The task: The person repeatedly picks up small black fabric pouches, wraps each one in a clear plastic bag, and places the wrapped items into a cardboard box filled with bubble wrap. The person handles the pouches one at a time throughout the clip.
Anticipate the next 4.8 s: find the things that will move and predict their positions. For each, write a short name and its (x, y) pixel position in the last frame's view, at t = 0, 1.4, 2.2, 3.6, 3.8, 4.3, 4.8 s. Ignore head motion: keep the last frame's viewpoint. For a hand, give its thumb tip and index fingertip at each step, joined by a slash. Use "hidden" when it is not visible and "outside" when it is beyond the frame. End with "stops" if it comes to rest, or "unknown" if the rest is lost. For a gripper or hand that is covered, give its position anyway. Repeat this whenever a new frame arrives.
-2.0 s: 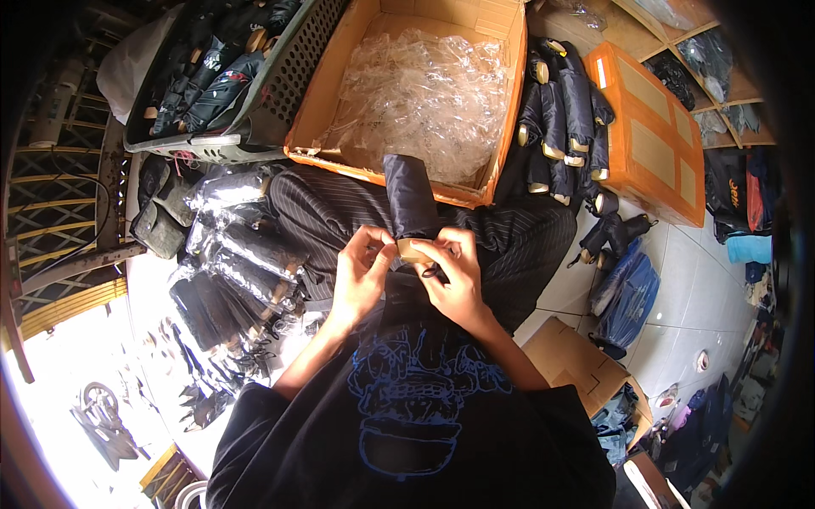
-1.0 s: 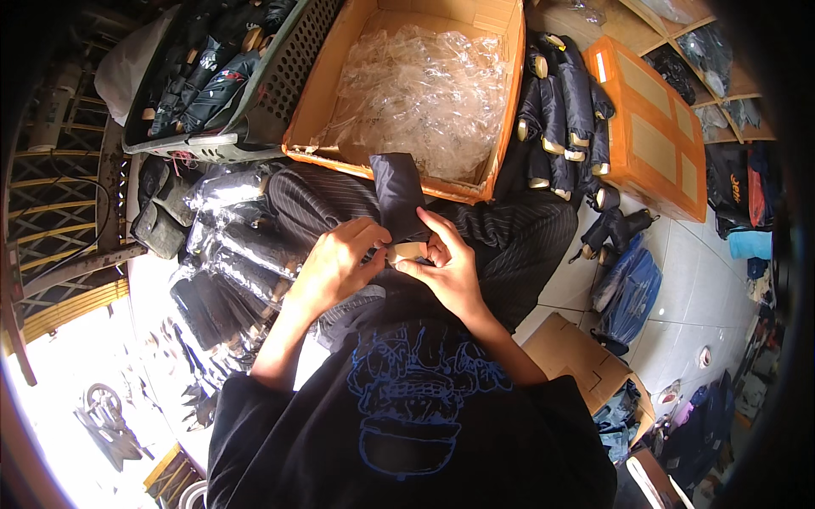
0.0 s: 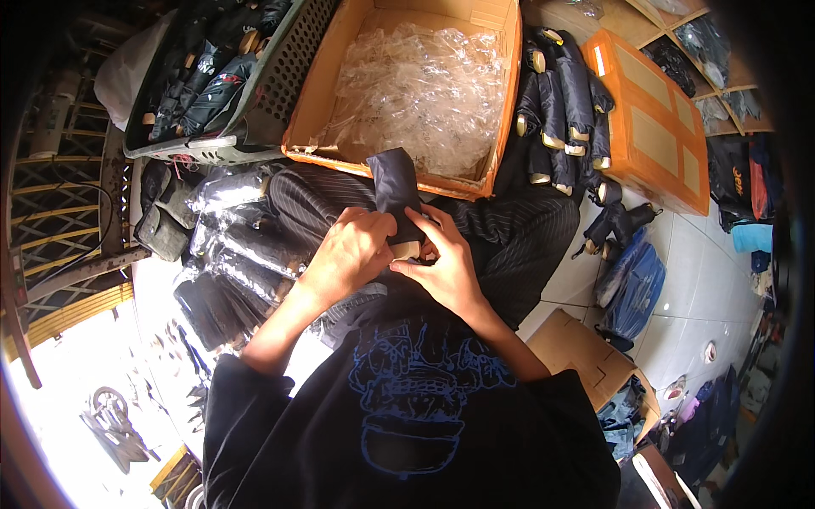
folded black umbrella in fabric pouch: (397, 201) (394, 196) (394, 191) (391, 183) stops
left hand: (381, 244)/(388, 233) (383, 244)/(386, 233) (381, 231)/(391, 218) (375, 220)/(382, 206) (380, 214)/(378, 202) (392, 219)/(387, 203) (377, 226)/(382, 214)
right hand: (400, 265)/(408, 212) (398, 259)/(404, 204) (397, 252)/(404, 197) (383, 237)/(409, 184) (382, 237)/(408, 182) (383, 243)/(410, 184) (384, 245)/(407, 182)

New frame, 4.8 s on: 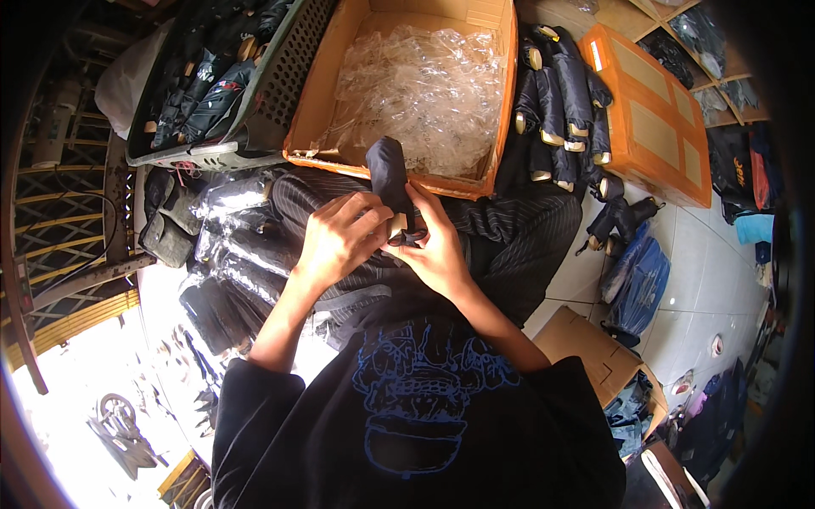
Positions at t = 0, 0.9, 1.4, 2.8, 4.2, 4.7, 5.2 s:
folded black umbrella in fabric pouch: (391, 186) (395, 212) (470, 199) (498, 184) (495, 218) (476, 226) (472, 240)
clear plastic sleeve: hidden hidden hidden (414, 216) (407, 224) (401, 253) (393, 255)
left hand: (379, 228)/(384, 215) (385, 182)/(402, 192) (440, 162)/(433, 152) (394, 222)/(392, 214) (397, 188)/(402, 180) (413, 198)/(412, 182) (407, 208)/(397, 196)
right hand: (387, 247)/(408, 183) (408, 277)/(422, 216) (480, 232)/(467, 187) (516, 187)/(470, 153) (513, 230)/(464, 212) (499, 239)/(459, 232) (489, 251)/(461, 248)

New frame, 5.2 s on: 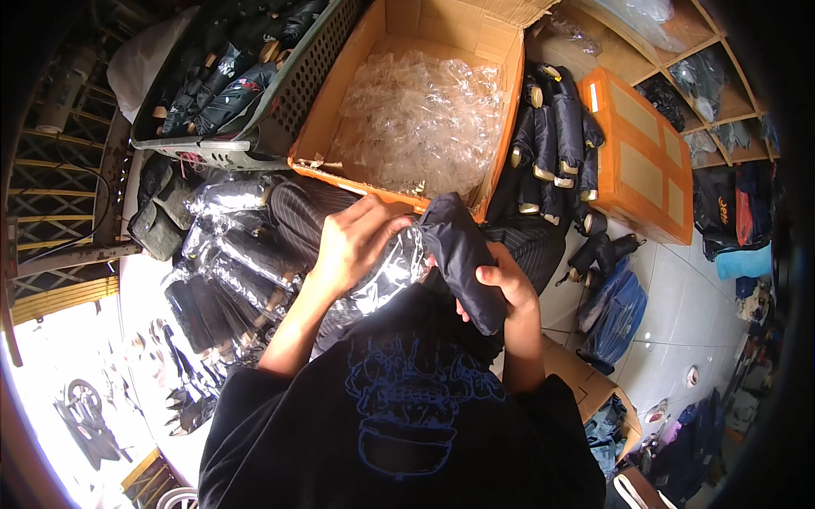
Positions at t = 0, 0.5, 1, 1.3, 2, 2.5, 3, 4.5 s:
folded black umbrella in fabric pouch: (463, 262) (483, 247) (476, 255) (501, 235) (479, 247) (479, 256) (536, 280) (450, 290)
clear plastic sleeve: (388, 270) (398, 258) (404, 261) (424, 247) (419, 227) (435, 261) (463, 256) (432, 193)
left hand: (406, 227)/(398, 214) (378, 239)/(383, 253) (390, 234)/(394, 233) (390, 244)/(396, 243) (386, 229)/(383, 219) (426, 245)/(418, 221) (451, 269)/(448, 261) (419, 234)/(430, 220)
right hand: (480, 273)/(452, 269) (499, 255)/(464, 244) (497, 260)/(460, 249) (518, 234)/(479, 219) (490, 252)/(465, 246) (489, 271)/(457, 244) (549, 285)/(523, 250) (455, 310)/(453, 250)

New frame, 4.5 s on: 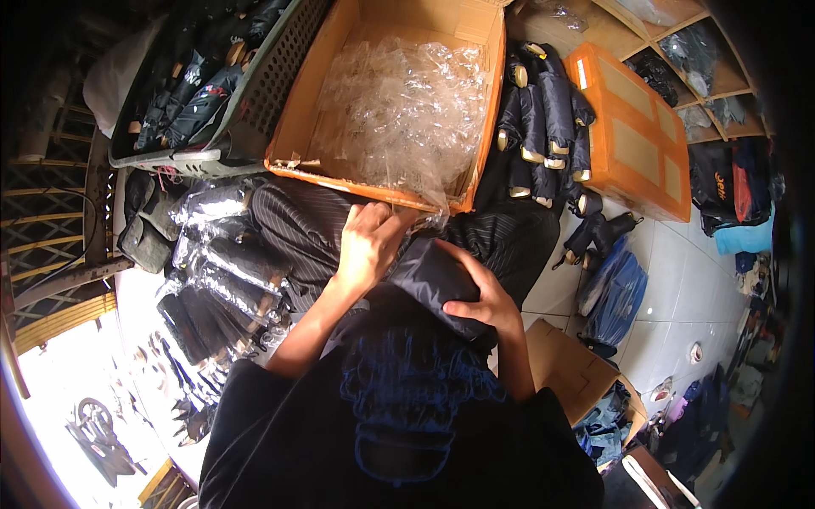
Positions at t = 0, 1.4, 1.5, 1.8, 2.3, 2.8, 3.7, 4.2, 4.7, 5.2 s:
folded black umbrella in fabric pouch: (439, 285) (436, 261) (427, 261) (406, 241) (406, 227) (394, 207) (187, 237) (195, 249) hidden hidden
clear plastic sleeve: (414, 185) (382, 160) (367, 163) (341, 149) (374, 182) (391, 205) (187, 237) (195, 249) hidden hidden
left hand: (403, 228)/(413, 213) (416, 250)/(395, 225) (397, 230)/(373, 202) (391, 196)/(392, 191) (403, 218)/(405, 193) (422, 240)/(424, 228) (189, 247)/(191, 243) (197, 253)/(200, 257) (181, 227)/(172, 228) (403, 173)/(418, 155)
right hand: (445, 306)/(441, 242) (425, 272)/(446, 223) (419, 275)/(441, 225) (412, 279)/(424, 237) (412, 286)/(415, 238) (409, 274)/(420, 252) (406, 253)/(402, 246) (414, 251)/(411, 246) (417, 247)/(414, 240) (473, 201)/(468, 194)

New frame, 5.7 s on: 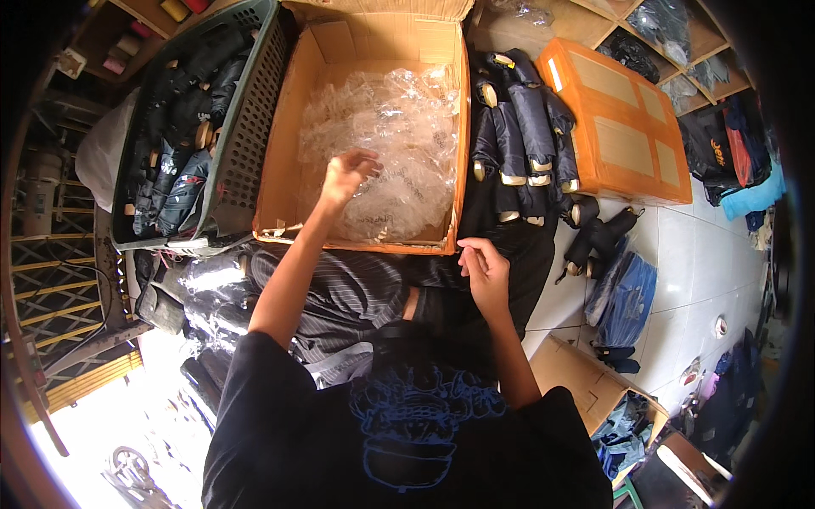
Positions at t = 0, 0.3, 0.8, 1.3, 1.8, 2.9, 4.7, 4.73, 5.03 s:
clear plastic sleeve: (388, 178) (370, 195) (362, 220) (365, 216) (397, 215) (402, 296) (397, 277) (397, 277) (406, 283)
left hand: (375, 167)/(379, 160) (324, 186)/(326, 185) (312, 214)/(332, 203) (358, 233)/(350, 236) (379, 264)/(377, 268) (367, 276)/(374, 265) (369, 258)/(374, 259) (369, 257)/(373, 257) (377, 263)/(380, 262)
right hand: (464, 249)/(459, 243) (425, 206)/(428, 187) (422, 224)/(423, 223) (407, 256)/(404, 247) (418, 245)/(426, 241) (436, 275)/(442, 273) (422, 246)/(420, 246) (420, 248)/(414, 249) (423, 251)/(416, 257)

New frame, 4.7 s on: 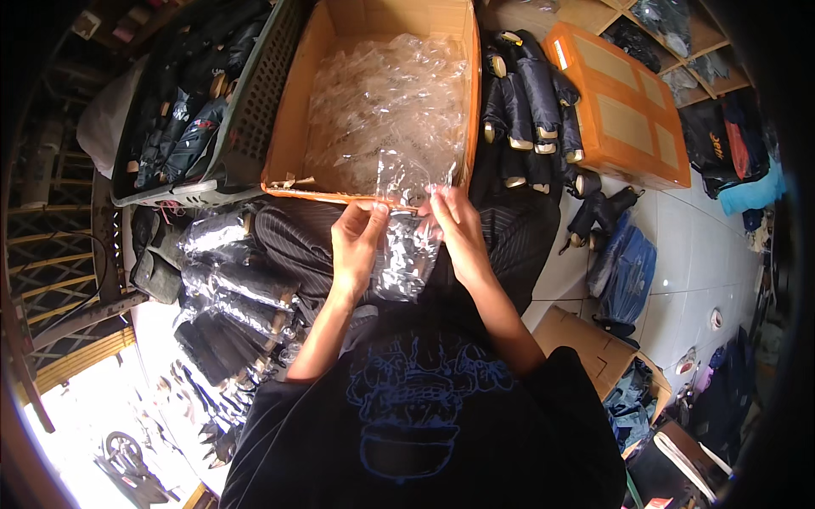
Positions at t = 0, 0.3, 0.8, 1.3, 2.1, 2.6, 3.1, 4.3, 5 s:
clear plastic sleeve: (410, 227) (418, 234) (407, 215) (393, 204) (411, 189) (375, 163) (381, 262) hidden (375, 220)
folded black umbrella in fabric pouch: (540, 97) (540, 97) (540, 97) (536, 94) (448, 186) (452, 194) (385, 235) (379, 212) (417, 195)
left hand: (382, 205)/(386, 206) (390, 211)/(393, 213) (393, 221)/(397, 227) (390, 221)/(380, 213) (417, 183)/(410, 170) (367, 219)/(378, 196) (371, 241)/(375, 220) (396, 225)/(395, 203) (408, 251)/(411, 236)
right hand: (434, 197)/(428, 200) (437, 202)/(429, 210) (438, 208)/(440, 218) (505, 119)/(528, 130) (446, 215)/(465, 190) (460, 232)/(470, 205) (407, 293)/(409, 220) (396, 267)/(420, 220) (417, 251)/(434, 207)

